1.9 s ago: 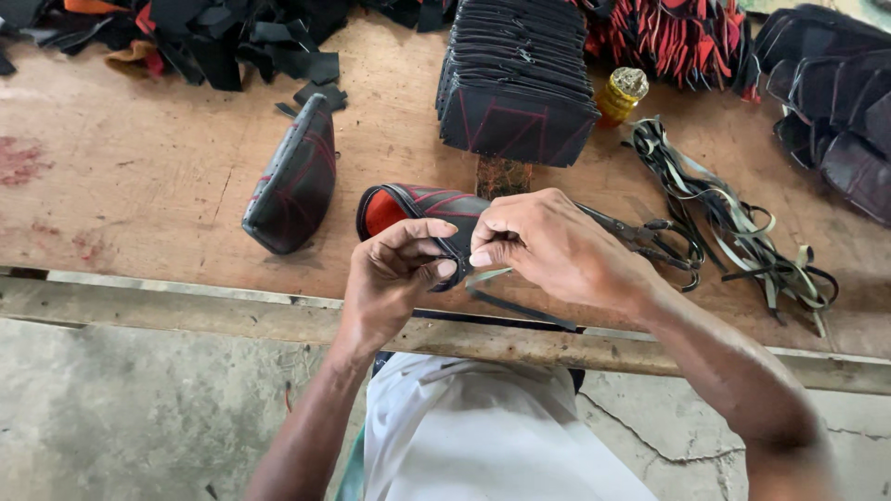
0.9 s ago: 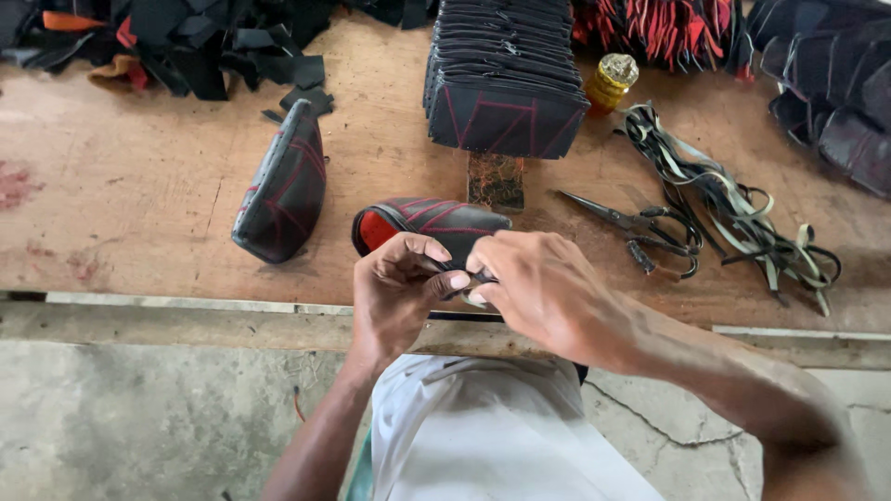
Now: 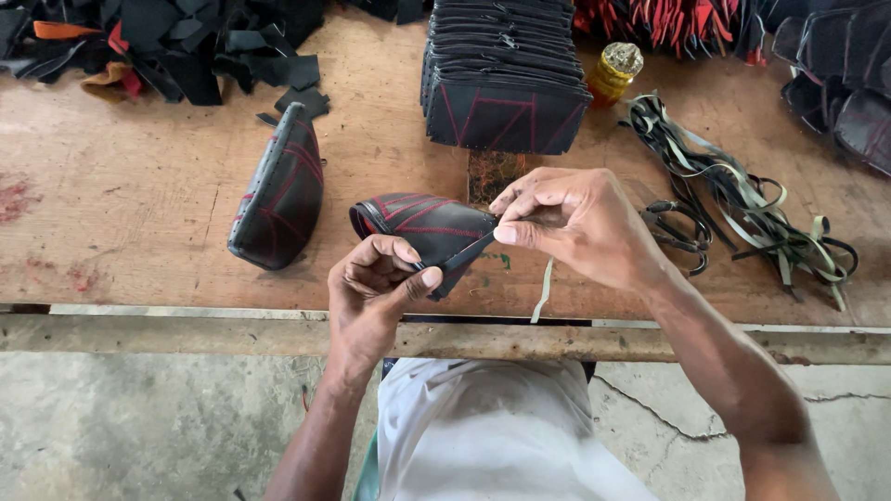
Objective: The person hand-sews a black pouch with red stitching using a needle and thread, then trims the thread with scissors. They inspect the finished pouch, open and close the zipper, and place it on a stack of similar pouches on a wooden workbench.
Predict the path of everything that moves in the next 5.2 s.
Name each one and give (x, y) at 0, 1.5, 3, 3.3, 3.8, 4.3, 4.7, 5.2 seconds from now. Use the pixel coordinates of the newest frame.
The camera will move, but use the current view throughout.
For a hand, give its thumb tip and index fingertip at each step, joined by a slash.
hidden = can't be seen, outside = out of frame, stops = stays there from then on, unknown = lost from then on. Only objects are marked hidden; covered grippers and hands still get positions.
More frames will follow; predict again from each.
black pouch with red stitching and red lining: (425, 234) (427, 242) (435, 246) (431, 245) (430, 251) (416, 252) (402, 255) (441, 247)
thin black leather strip: (473, 249) (477, 237) (481, 301) (477, 299) (503, 323) (467, 286) (431, 299) (472, 281)
left hand: (434, 274)/(415, 261) (444, 270)/(420, 248) (456, 302)/(403, 266) (452, 306)/(399, 271) (436, 318)/(395, 277) (408, 326)/(381, 267) (412, 345)/(382, 281) (462, 320)/(418, 265)
right hand: (505, 234)/(499, 226) (498, 216)/(498, 212) (499, 300)/(533, 301) (496, 296)/(510, 294) (469, 289)/(490, 283) (431, 296)/(447, 292) (402, 308)/(414, 299) (448, 291)/(455, 283)

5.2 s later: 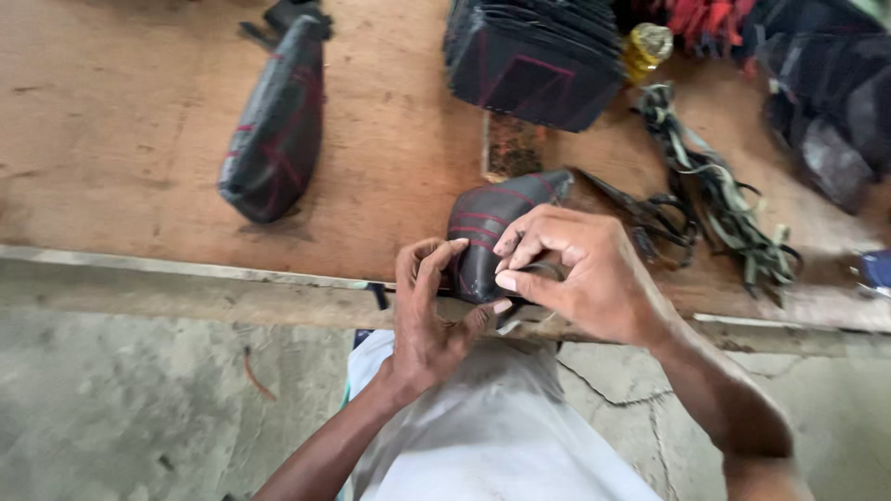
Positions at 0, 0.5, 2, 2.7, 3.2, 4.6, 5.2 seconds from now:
black pouch with red stitching and red lining: (494, 225) (525, 235) (519, 213) (525, 212) (523, 218) (523, 215) (535, 210)
thin black leather strip: (536, 273) (605, 263) (555, 243) (557, 242) (568, 204) (557, 202) (556, 182)
left hand: (495, 307)/(460, 241) (546, 312)/(521, 243) (509, 292)/(482, 216) (516, 278)/(487, 220) (513, 266)/(482, 200) (519, 242)/(503, 195) (534, 209)/(520, 155)
right hand: (505, 280)/(514, 272) (574, 276)/(579, 269) (534, 255)/(541, 238) (533, 251)/(540, 237) (559, 215)/(568, 202) (549, 210)/(559, 196) (578, 168)/(583, 156)

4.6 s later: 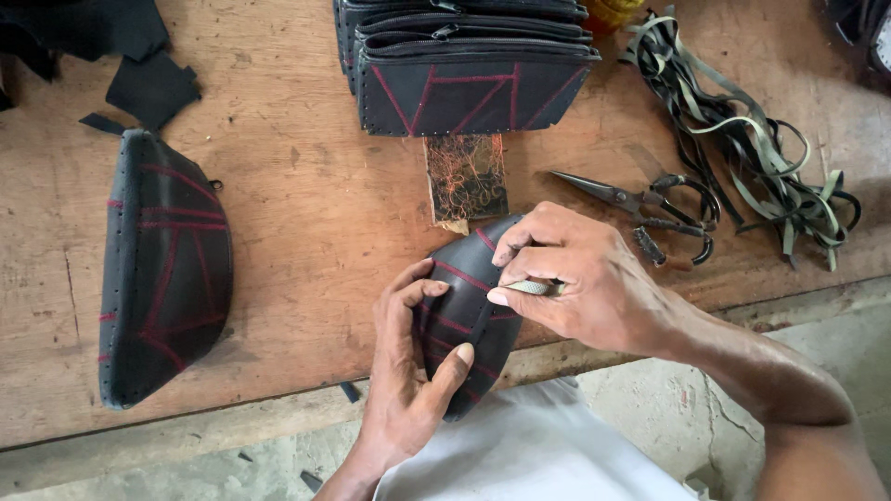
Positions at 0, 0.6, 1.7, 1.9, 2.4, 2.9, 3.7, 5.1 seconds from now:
black pouch with red stitching and red lining: (469, 313) (483, 306) (485, 304) (488, 305) (491, 305) (493, 304) (507, 316) (379, 488)
thin black leather strip: (510, 289) (503, 268) (501, 253) (503, 253) (523, 216) (521, 212) (529, 243) outside
left hand: (468, 352)/(440, 289) (481, 306)/(456, 223) (483, 301)/(464, 222) (486, 298)/(467, 226) (505, 252)/(497, 210) (505, 254)/(497, 213) (518, 296)/(527, 227) outside/(406, 498)
right hand: (500, 304)/(511, 285) (528, 251)/(534, 230) (524, 225)/(530, 208) (521, 229)/(535, 209) (548, 207)/(544, 192) (544, 201)/(540, 186) (535, 224)/(531, 220) outside

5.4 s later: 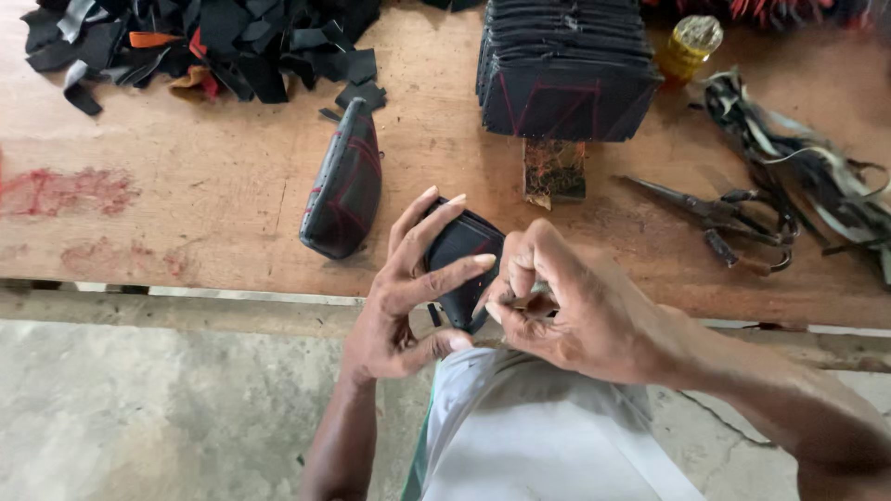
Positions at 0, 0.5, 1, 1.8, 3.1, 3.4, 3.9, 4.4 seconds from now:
black pouch with red stitching and red lining: (459, 262) (449, 257) (435, 262) (459, 263) (431, 271) stops
thin black leather strip: (529, 303) (503, 314) (483, 286) (485, 321) (476, 241) (474, 228) stops
left hand: (475, 356)/(483, 268) (470, 320)/(448, 277) (469, 329)/(442, 288) (501, 329)/(463, 237) (443, 344)/(423, 234) (444, 344)/(414, 233) (443, 346)/(413, 235) (445, 348)/(408, 241)
right hand: (494, 305)/(530, 279) (464, 322)/(505, 297) (454, 300)/(485, 266) (490, 311)/(504, 278) (474, 257)/(464, 228) (470, 246)/(455, 220) (468, 247)/(453, 215) (463, 246)/(444, 211)

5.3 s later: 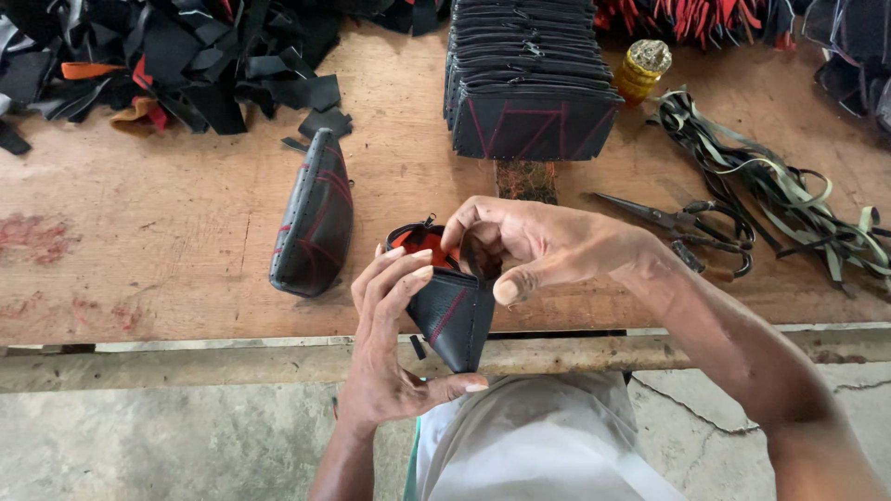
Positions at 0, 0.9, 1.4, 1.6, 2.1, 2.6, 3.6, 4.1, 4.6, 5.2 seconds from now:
black pouch with red stitching and red lining: (448, 299) (443, 298) (470, 254) (488, 233) (461, 214) (478, 234) (470, 234) (466, 234) (539, 236) (612, 216)
black-handled metal scissors: (679, 225) (679, 225) (679, 225) (679, 225) (676, 262) (567, 357) (553, 333) (628, 319) (707, 236) (712, 211)
left hand: (488, 389)/(423, 271) (468, 382)/(427, 253) (512, 321)/(473, 213) (472, 265)/(453, 223) (446, 262)/(445, 233) (468, 270)/(463, 248) (466, 288)/(459, 252) (445, 292)/(448, 250) (551, 275)/(556, 246) (553, 259)/(569, 234)
right hand: (503, 298)/(449, 249) (469, 331)/(421, 285) (498, 308)/(503, 252) (671, 255)/(650, 224) (683, 283)/(683, 268) (569, 397)/(572, 374) (559, 381)/(568, 364) (643, 308)/(617, 317) (703, 262)/(733, 237) (664, 279)/(664, 259)

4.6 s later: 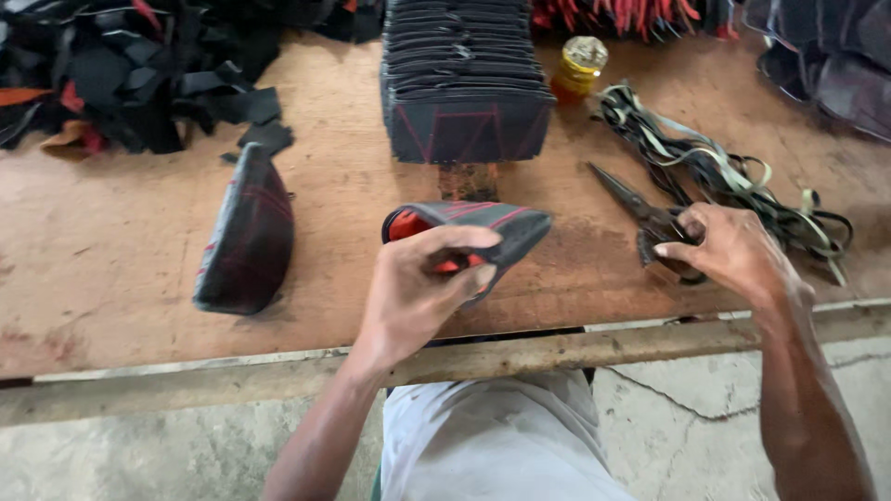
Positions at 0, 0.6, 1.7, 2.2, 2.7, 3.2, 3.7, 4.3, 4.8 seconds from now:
black pouch with red stitching and red lining: (471, 239) (555, 211) (666, 233) (630, 269) (567, 283) (554, 263) (654, 223) (640, 200) (642, 212)
black-handled metal scissors: (654, 223) (653, 198) stops
left hand: (485, 278)/(489, 248) (488, 262)/(500, 236) (426, 277)/(434, 249) (420, 279)/(428, 255) (410, 284)/(414, 257) (550, 276)/(542, 227) (491, 285)/(489, 239) (470, 296)/(457, 264) (467, 297)/(459, 268)
right hand: (652, 249)/(679, 222) (609, 270)/(607, 251) (601, 270)/(608, 271) (573, 288)/(575, 268) (559, 305)/(565, 280) (563, 308)/(547, 270) (589, 275)/(592, 264) (605, 253)/(607, 246) (601, 265)/(612, 245)

